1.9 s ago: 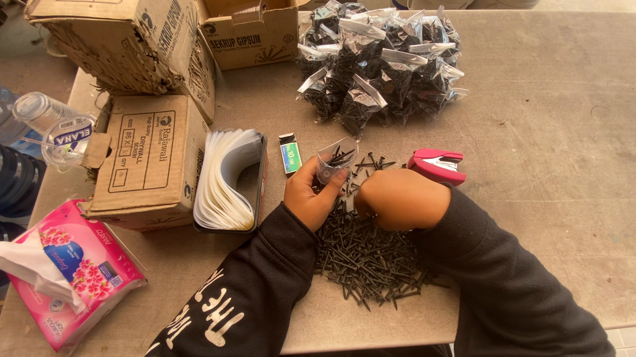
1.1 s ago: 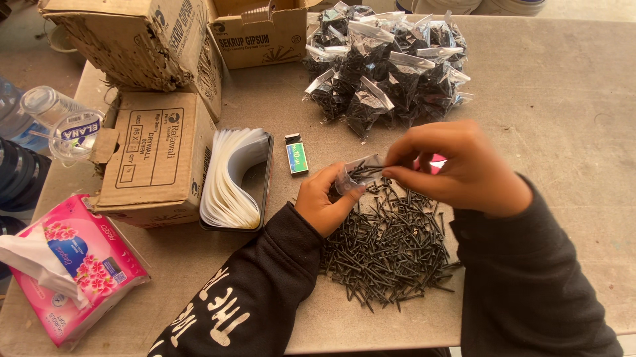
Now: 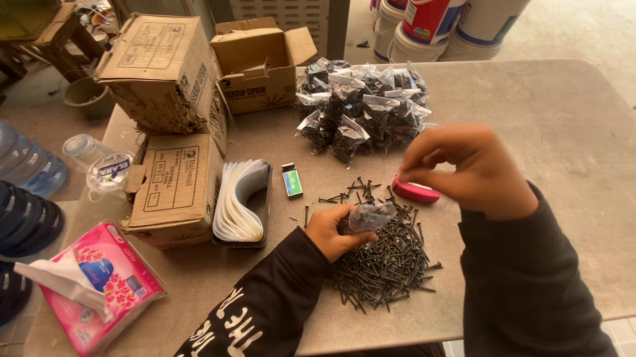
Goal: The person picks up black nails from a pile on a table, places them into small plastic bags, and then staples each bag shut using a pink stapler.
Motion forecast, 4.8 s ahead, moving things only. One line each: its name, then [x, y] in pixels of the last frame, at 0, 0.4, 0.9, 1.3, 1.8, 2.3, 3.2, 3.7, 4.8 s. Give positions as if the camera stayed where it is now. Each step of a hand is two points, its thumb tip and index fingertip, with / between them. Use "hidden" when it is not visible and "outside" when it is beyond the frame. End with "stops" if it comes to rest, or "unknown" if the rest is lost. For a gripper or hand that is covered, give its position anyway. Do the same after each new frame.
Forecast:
small clear plastic bag of black nails: [368, 218] [365, 224] [363, 226] [360, 216] [361, 220] [356, 208] [356, 207] [369, 220] [380, 191]
left hand: [375, 238]/[364, 219] [380, 242]/[369, 222] [374, 244]/[364, 223] [372, 237]/[362, 216] [374, 241]/[360, 224] [369, 235]/[360, 214] [368, 236]/[356, 217] [365, 228]/[350, 212] [364, 183]/[358, 203]
right hand: [398, 181]/[398, 169] [380, 218]/[373, 217] [379, 219]/[376, 216] [388, 209]/[375, 208] [371, 220]/[360, 222] [380, 212]/[373, 192] [389, 210]/[378, 190] [388, 214]/[391, 215] [413, 185]/[400, 188]

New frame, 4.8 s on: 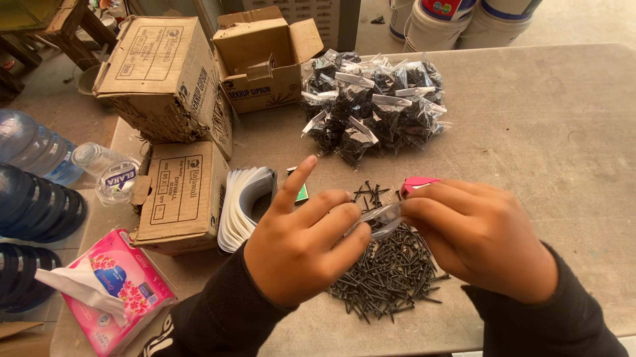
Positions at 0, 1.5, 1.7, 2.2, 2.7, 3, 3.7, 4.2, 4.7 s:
small clear plastic bag of black nails: [381, 221] [374, 270] [376, 268] [366, 270] [372, 271] [377, 272] [358, 249] [367, 240] [364, 251]
left hand: [362, 218]/[357, 235] [363, 257]/[356, 257] [363, 259]/[353, 260] [353, 250]/[352, 247] [362, 270]/[348, 262] [369, 282]/[365, 268] [370, 245]/[353, 215] [361, 234]/[360, 228] [348, 235]/[356, 233]
right hand: [416, 213]/[403, 214] [387, 266]/[400, 256] [384, 275]/[407, 262] [387, 273]/[395, 262] [385, 266]/[397, 256] [383, 261]/[393, 252] [369, 243]/[372, 238] [372, 243]/[371, 220] [379, 233]/[381, 238]

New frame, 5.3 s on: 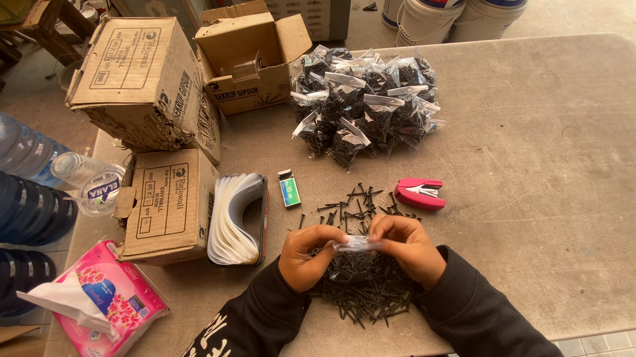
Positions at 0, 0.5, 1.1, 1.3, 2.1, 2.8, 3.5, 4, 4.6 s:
small clear plastic bag of black nails: [355, 258] [354, 259] [352, 254] [353, 256] [351, 257] [350, 259] [363, 248] [375, 243] [377, 237]
pink stapler: [419, 193] [419, 193] [419, 193] [419, 193] [419, 193] [419, 193] [419, 193] [414, 187] [398, 211]
left hand: [341, 244]/[346, 241] [328, 249]/[341, 254] [341, 240]/[342, 223] [338, 238]/[343, 234] [338, 237]/[344, 228] [342, 246]/[343, 239] [359, 234]/[364, 234] [373, 224]/[376, 226] [373, 221]/[378, 218]
right hand: [372, 243]/[375, 243] [380, 242]/[379, 252] [366, 243]/[365, 227] [364, 242]/[368, 238] [363, 239]/[360, 230] [362, 250]/[362, 242] [376, 239]/[377, 227] [415, 201]/[414, 182] [407, 212]/[404, 205]

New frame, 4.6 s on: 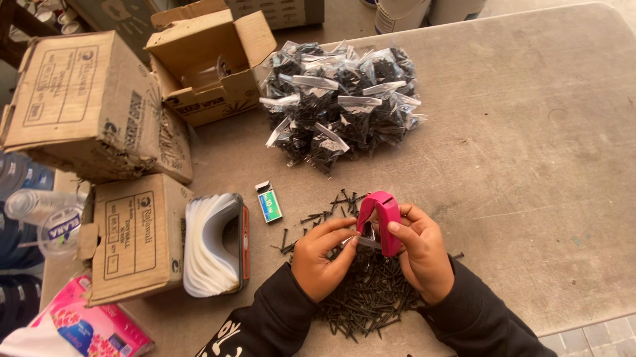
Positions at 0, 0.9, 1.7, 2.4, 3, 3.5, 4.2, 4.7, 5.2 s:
small clear plastic bag of black nails: [360, 255] [334, 268] [332, 264] [332, 264] [332, 260] [339, 258] [334, 247] [340, 172] [338, 115]
pink stapler: [382, 220] [367, 237] [365, 230] [359, 234] [360, 231] [366, 239] [376, 225] stops
left hand: [354, 238]/[360, 234] [343, 246]/[341, 243] [344, 242]/[341, 241] [361, 264]/[340, 239] [354, 254]/[342, 231] [337, 242]/[337, 226] [326, 225]/[332, 221] [341, 179]/[319, 158] [334, 131]/[336, 112]
right hand: [391, 222]/[388, 212] [375, 253]/[379, 233] [372, 235]/[366, 216] [367, 214]/[355, 216] [355, 217]/[347, 194] [364, 231]/[359, 192] [331, 260]/[334, 205] [333, 190]/[350, 148] [344, 129]/[351, 94]

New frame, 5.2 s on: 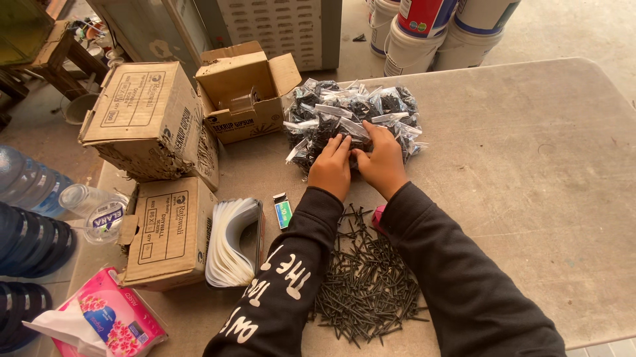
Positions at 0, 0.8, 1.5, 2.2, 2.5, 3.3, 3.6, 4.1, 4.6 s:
pink stapler: [379, 217] [379, 217] [377, 221] [443, 231] [415, 217] stops
pile of loose black nails: [365, 283] [365, 283] [364, 298] [364, 296] [370, 292] [375, 286] [364, 286] [363, 285] [359, 282]
left hand: [348, 153]/[350, 137] [353, 186]/[343, 158] [356, 232]/[354, 215] [324, 291]/[313, 249] [340, 294]/[328, 245] [341, 307]/[328, 248] [343, 307]/[326, 248] outside/[332, 253] [351, 344]/[336, 248]
right hand: [356, 152]/[364, 122] [374, 203]/[365, 181] [372, 226]/[370, 203] [431, 238]/[439, 213] [407, 230]/[414, 204] [402, 267]/[381, 248] [410, 193]/[367, 201] [416, 278]/[398, 236] [381, 296]/[375, 245]

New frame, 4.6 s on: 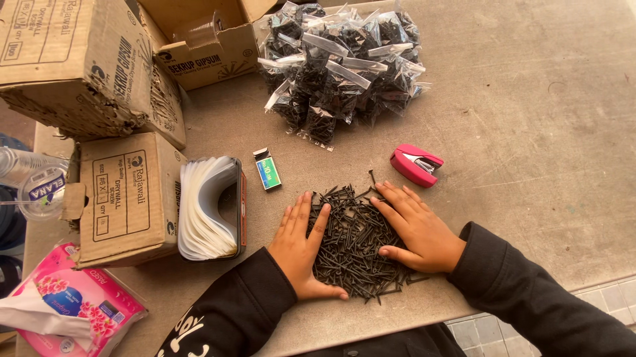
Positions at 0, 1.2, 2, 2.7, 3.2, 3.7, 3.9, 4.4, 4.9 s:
empty clear plastic bag: hidden hidden hidden hidden hidden hidden hidden [202, 211] [331, 209]
pile of loose black nails: [356, 241] [356, 238] [354, 240] [356, 237] [354, 239] [347, 256] stops
left hand: [347, 301]/[329, 205] [330, 274]/[317, 217] [305, 275]/[291, 241] [323, 244]/[325, 218] [344, 277]/[341, 231] [241, 232]/[224, 214] [241, 230]/[219, 228] [208, 218]/[210, 222] [304, 211]/[303, 208]
right hand: [378, 252]/[370, 200] [384, 227]/[371, 197] [428, 255]/[422, 208] [387, 242]/[371, 217] [358, 253]/[331, 226] [245, 217]/[226, 211] [213, 197]/[194, 187] [218, 184]/[207, 193] [358, 181]/[349, 169]

